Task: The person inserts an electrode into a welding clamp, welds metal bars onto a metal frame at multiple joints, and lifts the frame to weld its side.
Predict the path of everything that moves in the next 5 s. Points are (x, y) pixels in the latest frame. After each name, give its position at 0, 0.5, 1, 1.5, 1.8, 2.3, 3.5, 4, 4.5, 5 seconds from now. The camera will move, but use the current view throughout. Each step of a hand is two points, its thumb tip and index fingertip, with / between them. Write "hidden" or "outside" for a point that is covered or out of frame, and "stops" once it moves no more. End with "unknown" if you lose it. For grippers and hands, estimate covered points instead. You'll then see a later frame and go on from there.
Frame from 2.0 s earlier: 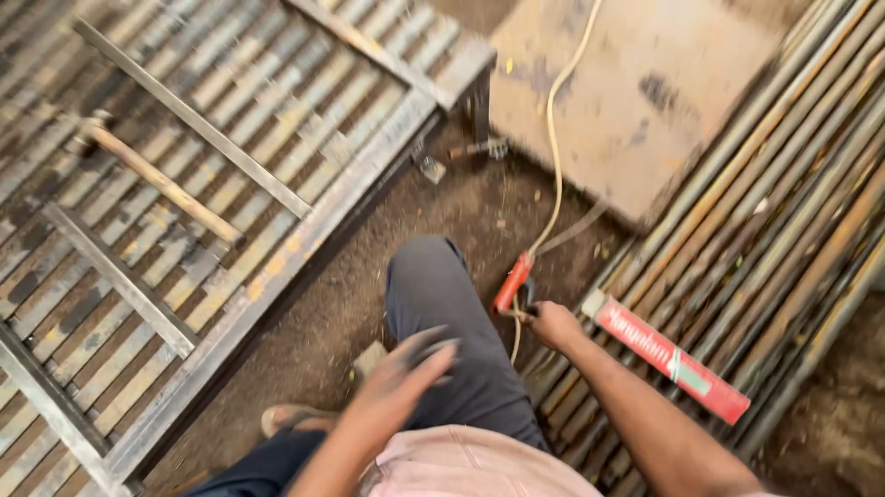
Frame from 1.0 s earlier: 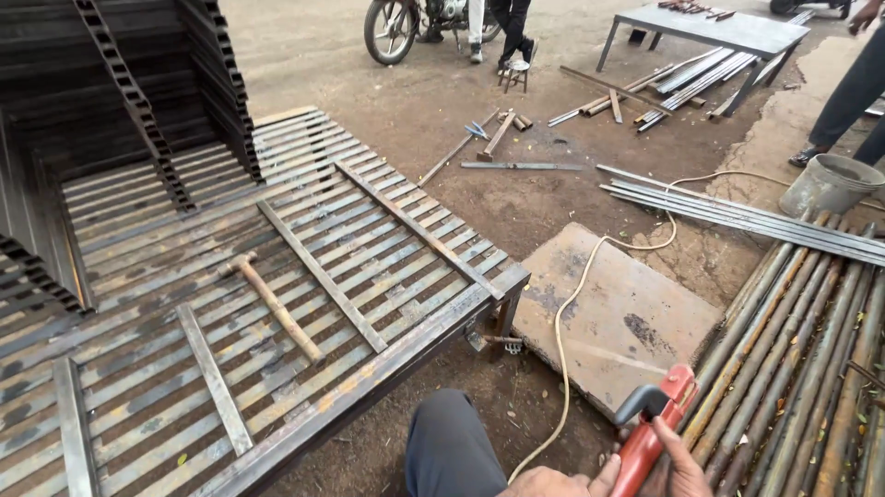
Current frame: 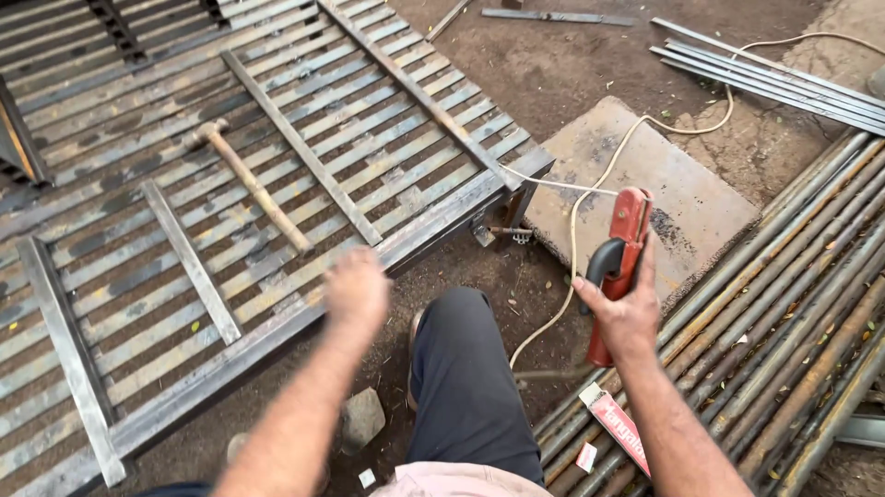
red electrode holder clamp: (618, 273) (628, 264) (630, 246) (641, 241) (634, 240) (637, 278) (608, 270) stops
thin welding electrode rod: (564, 185) (567, 185) (567, 168) (575, 162) (569, 170) (581, 189) (557, 188) stops
left hand: (388, 285)/(364, 250) (343, 294)/(345, 289) (358, 277)/(354, 275) (359, 289)/(357, 281) (360, 279)/(357, 284) (358, 289)/(353, 284) (360, 290)/(351, 290) (360, 299)/(350, 293) stops
right hand: (572, 283)/(659, 234) (581, 271)/(665, 220) (580, 261)/(667, 202) (587, 256)/(675, 196) (584, 258)/(670, 194) (608, 263)/(658, 241) (559, 288)/(644, 237) (554, 286)/(640, 236) stops

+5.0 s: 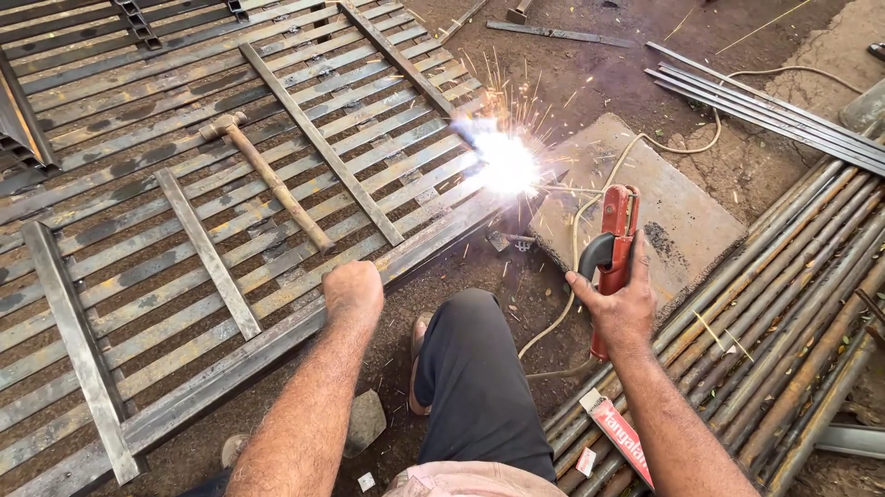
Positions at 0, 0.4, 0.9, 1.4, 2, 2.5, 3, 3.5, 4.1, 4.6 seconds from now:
red electrode holder clamp: (614, 265) (613, 263) (610, 268) (639, 269) (636, 265) (634, 265) (632, 266) (631, 264) (634, 268) (568, 311)
thin welding electrode rod: (567, 189) (562, 186) (570, 193) (581, 190) (581, 194) (581, 193) (579, 194) (576, 192) (583, 196) (487, 217)
left hand: (367, 296)/(358, 291) (365, 298)/(355, 292) (355, 281)/(355, 285) (350, 273)/(348, 285) (362, 267)/(368, 284) (360, 299)/(352, 292) (361, 297)/(351, 293) (355, 268)/(362, 287) (360, 266)/(364, 281) (415, 335)/(380, 295)
right hand: (567, 279)/(644, 234) (565, 278)/(644, 232) (565, 283)/(640, 239) (587, 289)/(674, 236) (585, 287)/(665, 230) (584, 285)/(663, 231) (583, 286)/(660, 233) (581, 283)/(661, 230) (588, 289)/(665, 237) (529, 357)/(574, 270)

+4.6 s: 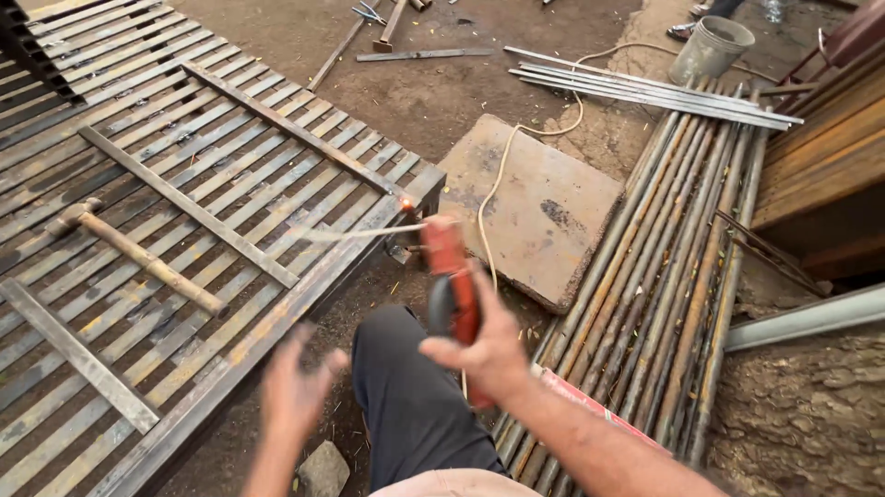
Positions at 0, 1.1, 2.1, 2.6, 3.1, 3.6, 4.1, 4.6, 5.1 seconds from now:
red electrode holder clamp: (456, 301) (196, 483) (169, 492) (172, 486) (172, 486) (181, 473) outside outside outside
thin welding electrode rod: (366, 232) outside outside outside outside outside outside outside outside
left hand: (344, 360)/(304, 330) outside/(294, 447) outside/(274, 455) outside/(279, 453) outside/(275, 452) outside/(287, 441) outside/(278, 473) outside outside
right hand: (424, 350)/(460, 264) outside/(156, 454) outside/(122, 466) outside/(127, 463) outside/(127, 461) outside/(142, 446) outside/(112, 488) outside/(129, 471) outside/(124, 478)

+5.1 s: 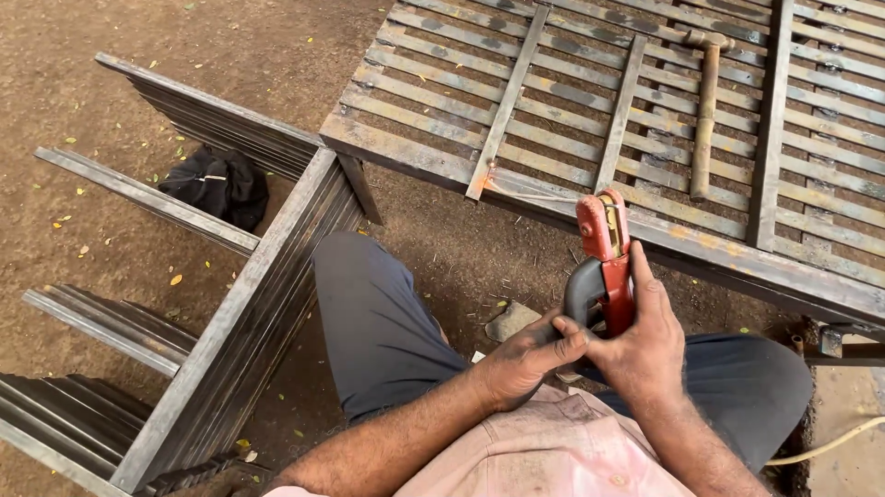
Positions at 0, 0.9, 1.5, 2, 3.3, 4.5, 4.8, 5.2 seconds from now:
red electrode holder clamp: (610, 276) (606, 277) (608, 269) (603, 267) (594, 261) (736, 336) (725, 329) (720, 326)
thin welding electrode rod: (539, 197) (539, 200) (536, 192) (532, 196) (523, 191) (681, 231) (670, 229) (666, 226)
left hand: (580, 335)/(581, 339) (584, 339)/(583, 333) (589, 342)/(588, 324) (587, 346)/(595, 306) (577, 338)/(583, 310) (686, 406)/(692, 380) (680, 398)/(679, 379) (677, 392)/(680, 365)
right hand: (555, 325)/(641, 246) (553, 326)/(634, 243) (557, 320)/(640, 237) (552, 322)/(631, 233) (544, 318)/(620, 228) (662, 362)/(787, 318) (654, 353)/(771, 308) (651, 350)/(768, 303)

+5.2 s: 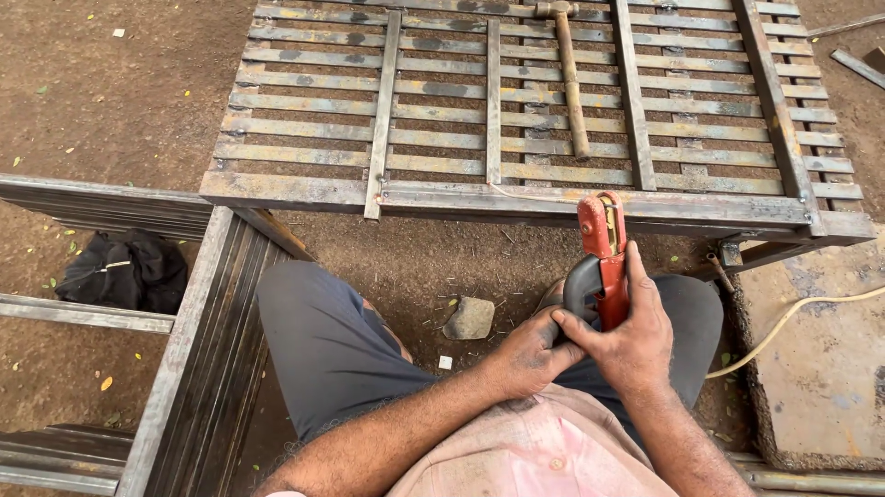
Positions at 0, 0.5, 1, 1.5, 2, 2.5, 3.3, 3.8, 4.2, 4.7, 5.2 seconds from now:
red electrode holder clamp: (607, 275) (607, 273) (610, 273) (606, 272) (610, 274) (613, 272) (663, 236) (662, 251) (640, 251) stops
thin welding electrode rod: (536, 197) (541, 198) (542, 194) (541, 196) (544, 197) (552, 199) (582, 132) (583, 163) (565, 182) stops
left hand: (588, 347)/(589, 320) (590, 348)/(594, 324) (589, 348)/(585, 327) (587, 347)/(585, 323) (587, 351)/(584, 328) (590, 344)/(594, 314) (602, 265)/(628, 267) (627, 331)/(623, 306) (625, 321)/(621, 297) (620, 319)/(618, 297) (618, 322)/(612, 298)
right hand: (557, 316)/(637, 242) (555, 315)/(636, 242) (558, 315)/(643, 243) (556, 315)/(637, 242) (560, 315)/(642, 244) (564, 313)/(644, 243) (620, 291)/(706, 208) (610, 301)/(703, 228) (591, 298)/(670, 221) stops

